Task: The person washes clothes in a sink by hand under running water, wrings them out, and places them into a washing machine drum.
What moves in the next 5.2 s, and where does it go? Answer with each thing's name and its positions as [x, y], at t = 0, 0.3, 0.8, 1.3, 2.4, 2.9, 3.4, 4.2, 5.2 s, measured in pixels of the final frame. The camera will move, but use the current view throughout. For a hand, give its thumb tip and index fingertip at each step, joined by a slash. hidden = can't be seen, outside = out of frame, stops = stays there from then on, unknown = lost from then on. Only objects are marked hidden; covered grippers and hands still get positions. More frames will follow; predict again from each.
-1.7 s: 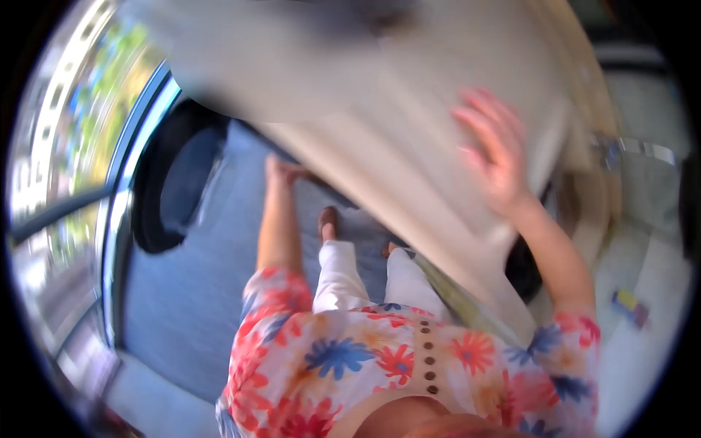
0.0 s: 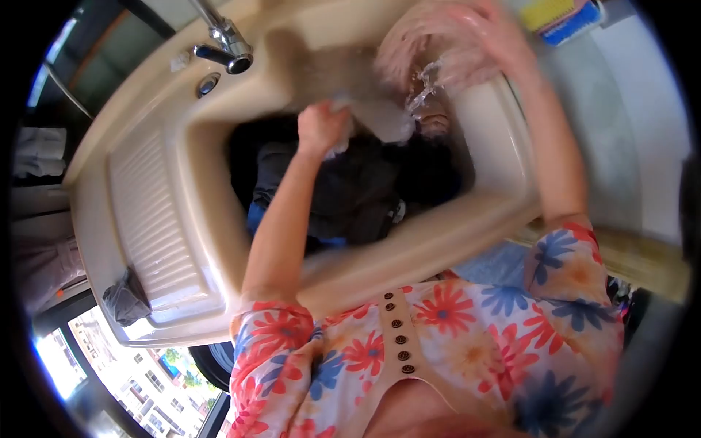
white garment: [370, 116] [353, 59] [371, 43] hidden [355, 80] [355, 85] [339, 106] [341, 93] [354, 16]
dusty pink garment: [433, 49] [442, 105] [424, 133] [429, 101] stops
left hand: [347, 110]/[337, 106] outside/[365, 0] outside unknown
right hand: [448, 17]/[446, 18] [461, 117]/[463, 104] [418, 129]/[416, 125] unknown

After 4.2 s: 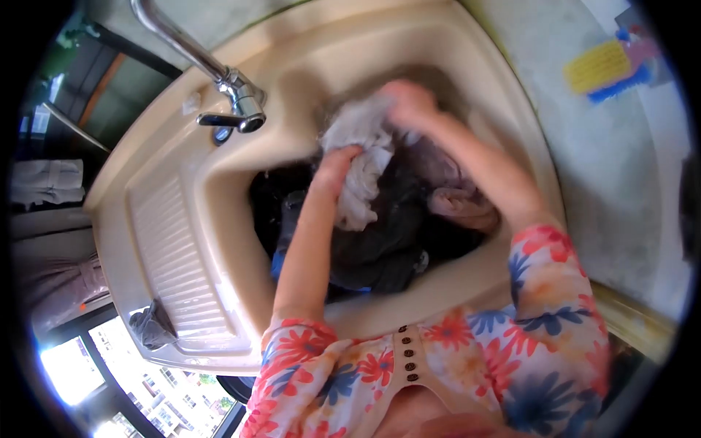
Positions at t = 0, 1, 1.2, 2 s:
white garment: [363, 148] [374, 81] [380, 55] [352, 133]
left hand: [360, 148]/[357, 138] [379, 130]/[355, 94] [354, 93]/[336, 63] [329, 119]/[345, 117]
right hand: [392, 115]/[382, 99] [398, 79]/[369, 50] [413, 37]/[384, 7] [341, 171]/[324, 147]

